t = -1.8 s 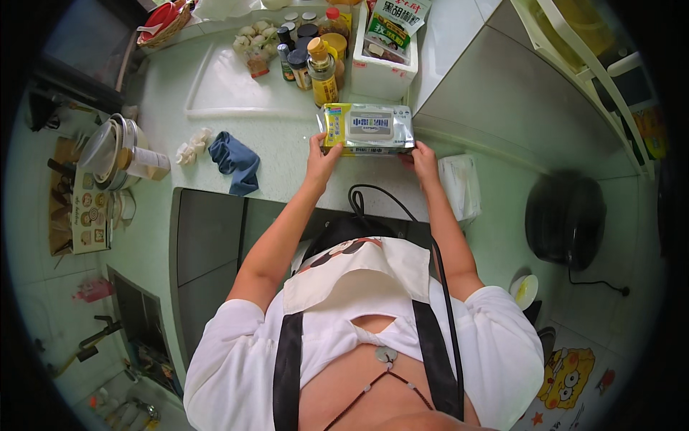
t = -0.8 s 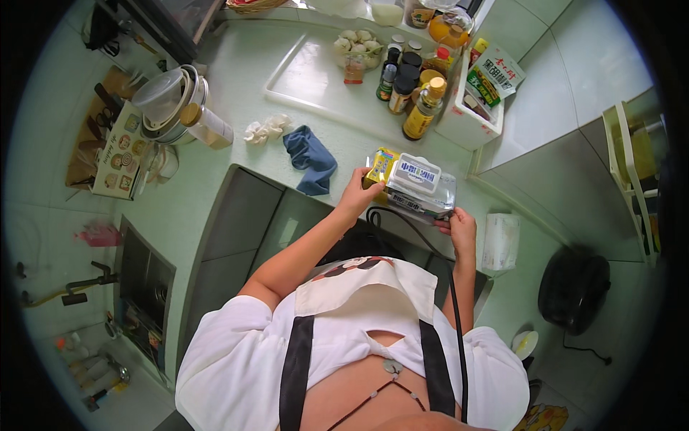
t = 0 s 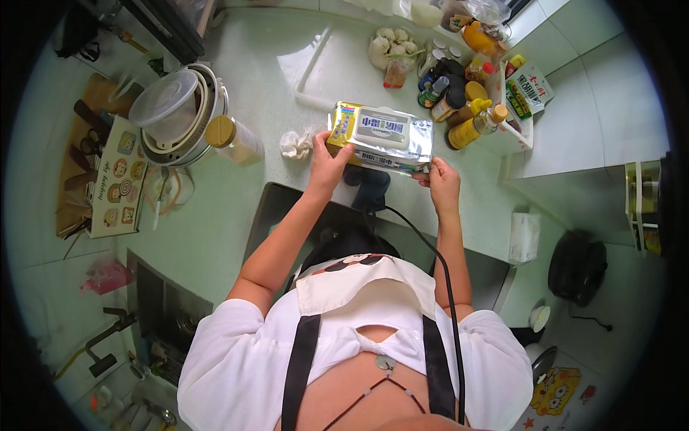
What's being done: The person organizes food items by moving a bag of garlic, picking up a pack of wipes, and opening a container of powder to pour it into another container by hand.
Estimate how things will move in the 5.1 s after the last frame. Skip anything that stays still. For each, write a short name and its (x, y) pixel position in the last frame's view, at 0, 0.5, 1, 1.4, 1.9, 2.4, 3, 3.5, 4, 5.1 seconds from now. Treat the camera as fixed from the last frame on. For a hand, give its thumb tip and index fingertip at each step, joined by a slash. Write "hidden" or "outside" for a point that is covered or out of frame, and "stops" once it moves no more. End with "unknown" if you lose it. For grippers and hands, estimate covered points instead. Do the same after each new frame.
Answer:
silver and yellow pack of wipes: (380, 136) (356, 98) (343, 77) (341, 76) (344, 45) stops
left hand: (350, 145)/(333, 134) (324, 99)/(309, 97) (319, 59)/(303, 53) (341, 119)/(331, 95) (326, 76)/(312, 62) (326, 78)/(317, 68) (309, 172)/(311, 162) (275, 232)/(272, 223) (214, 227)/(213, 220) (164, 206)/(170, 209)
right hand: (433, 163)/(422, 160) (403, 129)/(392, 128) (382, 111)/(375, 105) (374, 101)/(376, 107) (351, 78)/(352, 73) (352, 78)/(353, 75) (370, 164)/(370, 145) (353, 165)/(338, 145) (296, 165)/(289, 154) (196, 187)/(202, 186)

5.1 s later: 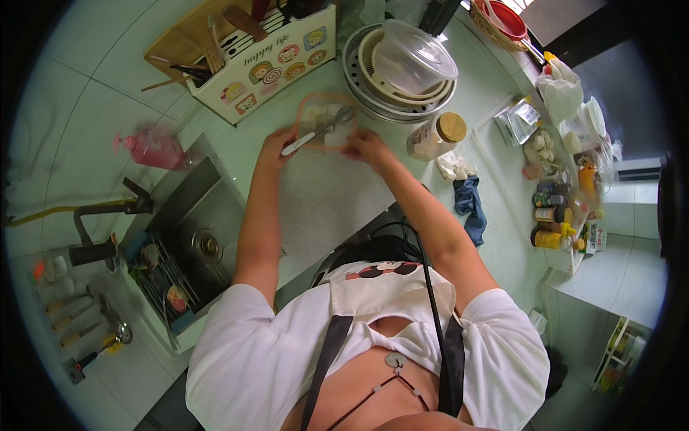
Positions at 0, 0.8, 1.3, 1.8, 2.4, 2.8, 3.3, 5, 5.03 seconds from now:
clear divided seasoning container: (326, 124) (361, 181) (423, 201) (516, 239) (515, 251) stops
clear lid with orange rim: (326, 122) (361, 179) (425, 200) (518, 239) (517, 252) stops
metal spoon with white handle: (317, 131) (358, 192) (418, 214) (513, 243) (509, 253) stops
white tissue pack: (537, 322) (537, 322) (537, 322) (537, 322) (537, 322) (537, 322) (537, 322) (547, 263) (547, 262)
left hand: (292, 127)/(294, 133) (327, 191)/(326, 190) (377, 208)/(375, 204) (486, 223)/(481, 218) (490, 234)/(487, 230) (488, 228)/(485, 226) (523, 248)/(524, 246) (500, 261)/(499, 260) (500, 260)/(499, 260)
right hand: (348, 136)/(348, 139) (381, 185)/(382, 185) (429, 210)/(432, 211) (506, 252)/(502, 251) (504, 263)/(500, 263) (511, 272)/(505, 269) (517, 315)/(517, 315) (526, 272)/(532, 265) (527, 270)/(533, 263)

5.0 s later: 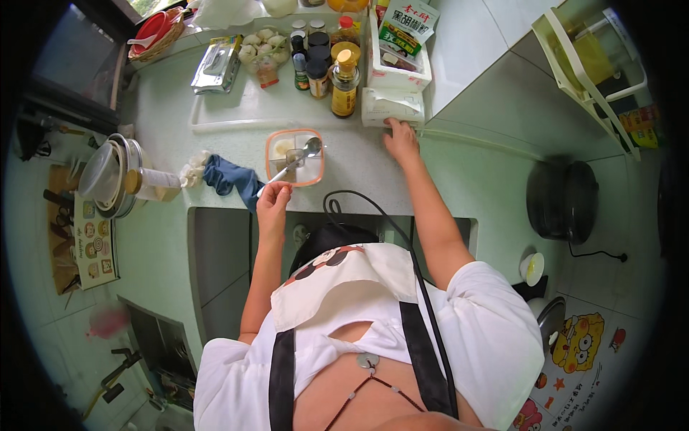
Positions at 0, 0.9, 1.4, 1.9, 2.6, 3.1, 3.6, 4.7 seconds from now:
left hand: (285, 187)/(288, 186) (235, 201)/(236, 199) (215, 193)/(215, 190) (244, 176)/(247, 173) (263, 178)/(265, 173) (266, 182)/(267, 173) (272, 185)/(271, 177) (272, 191)/(273, 183)
right hand: (386, 138)/(387, 125) (346, 143)/(342, 140) (322, 143)/(320, 138) (348, 169)/(350, 162) (330, 162)/(327, 160) (293, 168)/(284, 159) (292, 167)/(286, 160) (302, 172)/(297, 163)

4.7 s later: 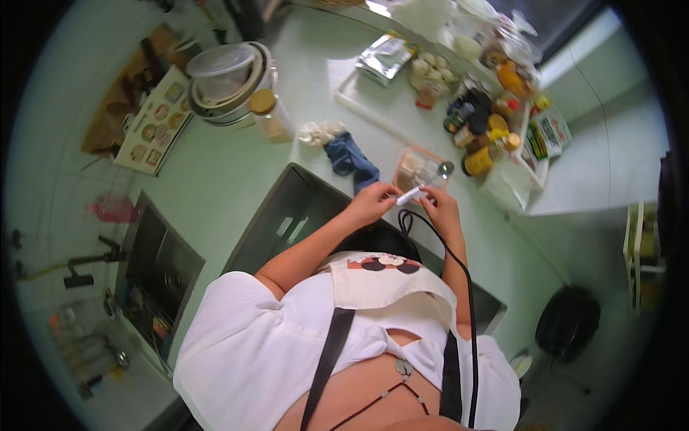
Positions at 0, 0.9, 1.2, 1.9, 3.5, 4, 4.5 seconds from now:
left hand: (394, 201)/(396, 194) (366, 193)/(368, 184) (385, 201)/(385, 194) (385, 212)/(387, 203) outside (335, 339)/(305, 384) (346, 392)/outside
right hand: (423, 200)/(423, 190) (378, 180)/(377, 177) (390, 201)/(391, 196) (404, 207)/(403, 201) unknown

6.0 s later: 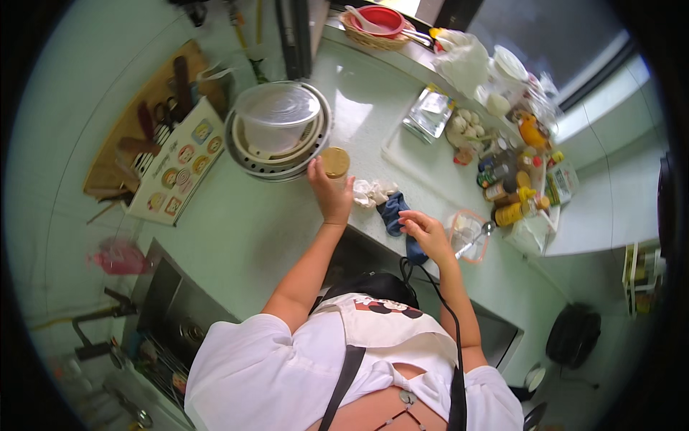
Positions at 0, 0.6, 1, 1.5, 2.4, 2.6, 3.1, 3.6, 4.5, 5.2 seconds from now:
clear lid with orange rim: (468, 236) (468, 236) (468, 236) (468, 236) (471, 234) (481, 230) (500, 199) stops
metal spoon with white handle: (474, 239) (474, 239) (469, 238) (474, 244) (483, 240) (493, 239) (509, 211) (509, 214) (478, 262) (503, 251)
clear jar of powder: (337, 179) (371, 180) (425, 212) (423, 217) (429, 228) (429, 228) (430, 231) (431, 231) (443, 235) (500, 259)
round gold jar lid: (334, 163) (352, 165) (407, 191) (401, 196) (406, 209) (406, 210) (412, 213) (412, 214) (421, 213) (492, 234)
left hand: (352, 178)/(319, 158) (380, 189)/(351, 155) (429, 222)/(410, 180) (426, 226)/(410, 188) (431, 238)/(411, 202) (429, 237)/(412, 202) (433, 240)/(411, 205) (433, 242)/(412, 206) (446, 247)/(433, 204) (497, 274)/(501, 209)
right hand: (407, 222)/(401, 215) (472, 251)/(468, 245) (450, 246)/(468, 235) (467, 264)/(475, 251) (476, 253)/(470, 255) (488, 248)/(481, 246) (503, 214)/(504, 201) (503, 218)/(504, 207) (474, 274)/(481, 272) (474, 283)/(499, 239)

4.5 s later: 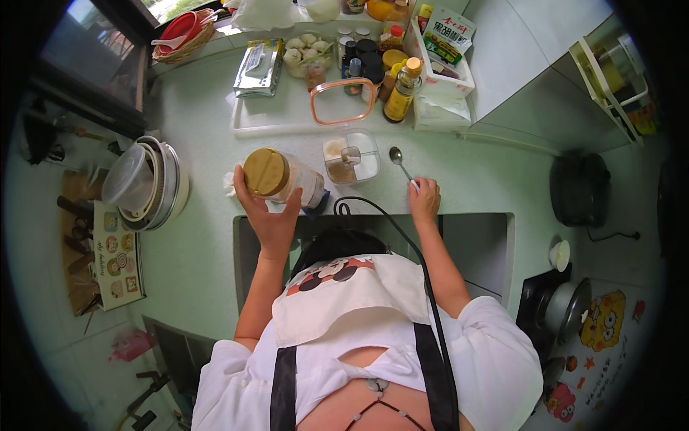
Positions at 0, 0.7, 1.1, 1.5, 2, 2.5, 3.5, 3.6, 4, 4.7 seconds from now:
metal spoon with white handle: (406, 171) (396, 152) stops
clear jar of powder: (293, 181) (349, 175) (372, 170) (371, 169) (376, 170) (381, 170) (378, 172) (379, 172) (383, 165) (390, 177)
round gold jar lid: (266, 172) (330, 151) (349, 153) (351, 157) (355, 155) (353, 158) (351, 163) (351, 164) (333, 139) (301, 195)
left hand: (297, 193)/(238, 167) (350, 196)/(297, 123) (356, 189)/(342, 120) (362, 178)/(352, 126) (350, 189)/(377, 139) (357, 177)/(360, 122) (345, 190)/(372, 147) (348, 187)/(367, 145) (347, 140)/(331, 133) (291, 179)/(307, 184)
right hand: (411, 185)/(418, 180) (357, 212)/(363, 145) (373, 206)/(388, 153) (366, 205)/(387, 157) (377, 198)/(395, 154) (381, 198)/(400, 153) (379, 197)/(399, 154) (380, 196)/(399, 155) (386, 192)/(410, 152) (395, 210)/(420, 164)

